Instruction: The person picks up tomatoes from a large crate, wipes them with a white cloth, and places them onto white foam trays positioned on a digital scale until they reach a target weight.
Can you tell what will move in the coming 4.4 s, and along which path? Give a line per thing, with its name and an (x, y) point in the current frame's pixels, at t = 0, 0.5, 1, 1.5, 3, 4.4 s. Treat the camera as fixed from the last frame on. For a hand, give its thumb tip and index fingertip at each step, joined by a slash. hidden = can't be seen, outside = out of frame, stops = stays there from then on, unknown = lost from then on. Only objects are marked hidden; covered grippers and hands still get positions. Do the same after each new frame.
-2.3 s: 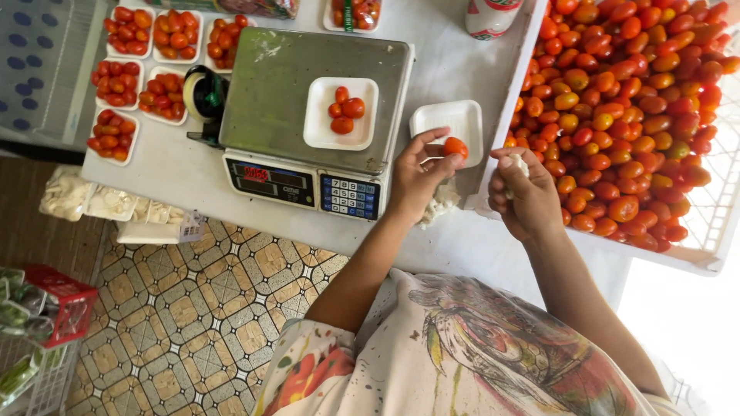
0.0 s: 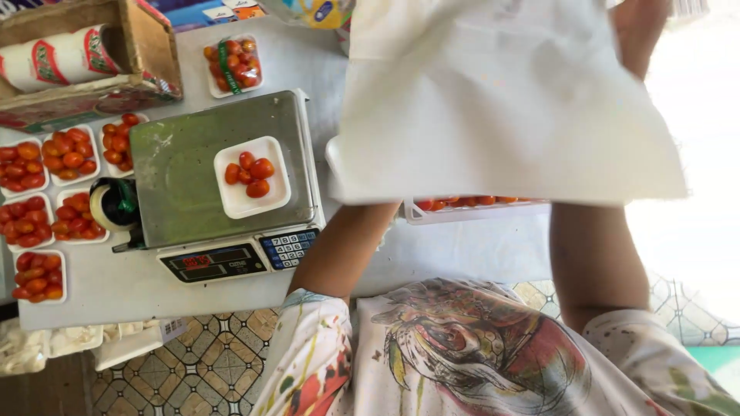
white wiping cloth: (497, 104) (488, 90) (658, 108) (706, 147) (517, 159) (511, 146)
red cherry tomato: hidden hidden hidden hidden (515, 154) (487, 149)
left hand: (394, 52)/(455, 54) (410, 56)/(430, 45) (457, 127)/(458, 119) (506, 169)/(509, 157) (512, 158)/(511, 148) (486, 160)/(492, 134)
right hand: (619, 4)/outside (552, 96)/(550, 98) outside/(732, 90) outside (546, 140)/(521, 154) (514, 142)/(512, 146)

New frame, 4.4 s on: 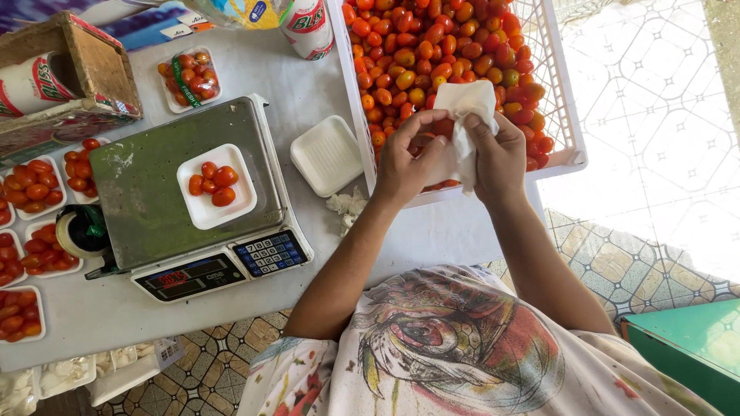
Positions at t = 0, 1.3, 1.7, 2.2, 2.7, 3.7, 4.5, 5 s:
white wiping cloth: (465, 121) (561, 93) (565, 99) (544, 104) (491, 134) (504, 139) (550, 127) (461, 133)
orange cherry tomato: hidden hidden hidden (464, 124) (471, 123) (486, 121) (455, 137) (436, 146)
left hand: (443, 137)/(445, 111) (439, 163)/(438, 148) (452, 163)/(474, 165) (454, 131)/(464, 116) (453, 133)/(451, 107) (479, 129)/(484, 112) (461, 164)/(454, 149) (477, 151)/(460, 137)
right hand: (468, 117)/(467, 122) (593, 74)/(568, 65) (597, 82)/(583, 71) (582, 90)/(564, 81) (512, 97)/(490, 115) (532, 96)/(497, 86) (597, 92)/(568, 90) (479, 127)/(476, 87)

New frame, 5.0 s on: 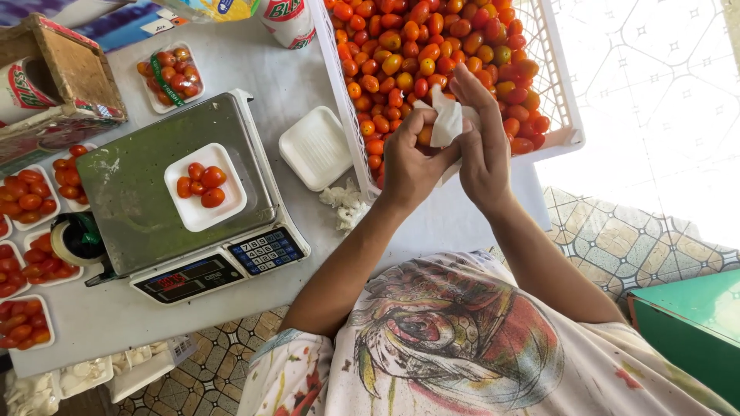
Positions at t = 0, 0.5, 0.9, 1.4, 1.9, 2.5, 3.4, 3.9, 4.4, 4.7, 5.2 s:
white wiping cloth: (447, 121) (456, 138) (453, 149) (462, 143) (462, 147) (453, 154) (473, 153) (480, 151) (472, 150) (465, 151) (489, 145)
red cherry tomato: hidden hidden hidden hidden (440, 112) (343, 129) (188, 203) stops
orange cherry tomato: (424, 135) (431, 129) (421, 129) (410, 127) (410, 125) (286, 168) (152, 214) (208, 157) stops
red cherry tomato: hidden hidden (459, 121) (446, 113) (384, 131) (319, 151) hidden hidden (182, 215) (198, 217) (198, 213)
left hand: (467, 138)/(449, 125) (471, 135)/(443, 115) (460, 129)/(442, 118) (446, 124)/(436, 106) (433, 128)/(438, 115) (340, 139)/(345, 129) (164, 215)/(155, 193) (216, 150)/(206, 156) (193, 216)/(181, 210) (211, 221)/(190, 214) (202, 214)/(185, 211)
right hand: (466, 114)/(460, 71) (466, 114)/(443, 117) (482, 100)/(450, 101) (484, 108)/(470, 97) (464, 107)/(463, 98) (452, 128)/(465, 117) (470, 120)/(473, 95) (479, 118)/(483, 106) (467, 119)/(471, 89) (462, 119)/(461, 97) (489, 113)/(494, 90)

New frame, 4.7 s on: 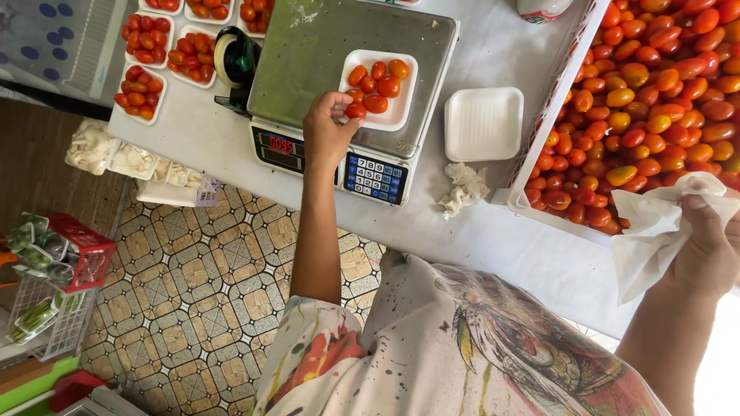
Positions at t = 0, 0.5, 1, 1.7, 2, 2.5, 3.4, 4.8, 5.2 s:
white wiping cloth: (659, 229) (691, 240) outside (667, 206) outside outside (667, 220) (641, 221) (679, 211)
red cherry tomato: hidden hidden hidden (659, 176) hidden hidden (687, 191) (664, 182) (663, 185)
yellow-orange oval tomato: hidden hidden hidden hidden hidden hidden (642, 175) (641, 168) (608, 162)
left hand: (359, 121)/(351, 103) (360, 111)/(353, 99) (570, 157)/(576, 165) (664, 169)/(660, 165) (646, 119)/(683, 103) (594, 145)/(589, 145) (670, 195)/(684, 185) (682, 206)/(682, 165) (649, 177)/(656, 160)
right hand: (690, 200)/(704, 180) (729, 214)/outside outside (739, 184)/(727, 179) outside outside (718, 189)/(702, 172) (685, 182)/(679, 165) outside/(738, 162)

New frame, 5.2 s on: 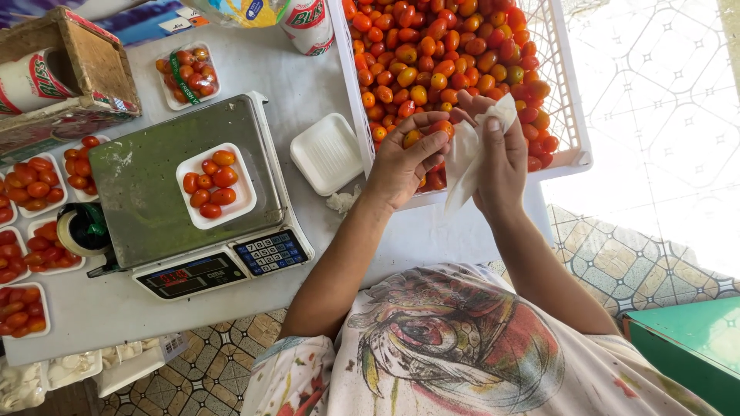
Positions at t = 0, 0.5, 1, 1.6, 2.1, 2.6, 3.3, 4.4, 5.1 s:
white wiping cloth: (472, 150) (463, 173) (451, 163) (484, 193) (478, 178) (481, 169) (448, 209) (454, 201) (427, 214)
red cherry tomato: (454, 135) (456, 137) (454, 115) (487, 154) (485, 152) (435, 159) (442, 166) hidden (417, 171)
yellow-orange oval tomato: (413, 139) hidden hidden hidden (444, 163) (463, 145) hidden (456, 153) (444, 155)
left hand: (444, 134)/(443, 116) (448, 127)/(453, 138) (441, 106)/(458, 123) (438, 135)/(436, 135) (481, 165)/(473, 152) (470, 160)/(462, 136) (461, 160)/(460, 143) (452, 165)/(451, 147) (447, 169)/(444, 143)
right hand: (491, 110)/(481, 93) (491, 125)/(457, 143) (460, 127)/(457, 104) (511, 108)/(489, 136) (527, 103)/(480, 119) (528, 109)/(498, 91) (464, 132)/(445, 110) (481, 115)/(467, 97) (437, 140)/(421, 123)

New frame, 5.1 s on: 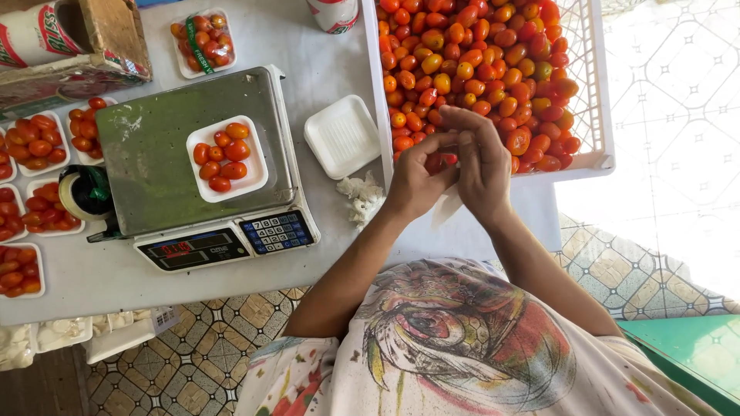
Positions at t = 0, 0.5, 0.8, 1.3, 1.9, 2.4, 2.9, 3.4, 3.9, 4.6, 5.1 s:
white wiping cloth: (446, 206) (464, 205) (471, 200) (463, 197) (463, 200) (464, 197) (469, 197) (470, 199) (469, 197) (461, 178) (460, 188)
red cherry tomato: (436, 162) (431, 164) (428, 166) (249, 203) hidden hidden (315, 181) (206, 130) (213, 137) (201, 141) (201, 141)
yellow-orange oval tomato: (467, 148) (457, 149) (460, 159) (249, 175) stops
left hand: (467, 163)/(467, 136) (454, 165)/(460, 132) (468, 173)/(461, 141) (260, 183)/(243, 174) (277, 175)/(262, 179) (358, 194)/(357, 206) (326, 184)/(331, 164) (221, 123)/(204, 123) (206, 129)/(211, 132) (465, 213)/(456, 174) (434, 178)/(441, 168)
right hand: (464, 130)/(449, 111) (470, 131)/(453, 120) (473, 125)/(454, 120) (464, 136)/(451, 132) (466, 138)/(454, 134) (468, 136)/(455, 132) (474, 138)/(463, 135) (476, 138)/(464, 136) (474, 138)/(463, 135) (481, 142)/(478, 126) (477, 159)/(473, 160)

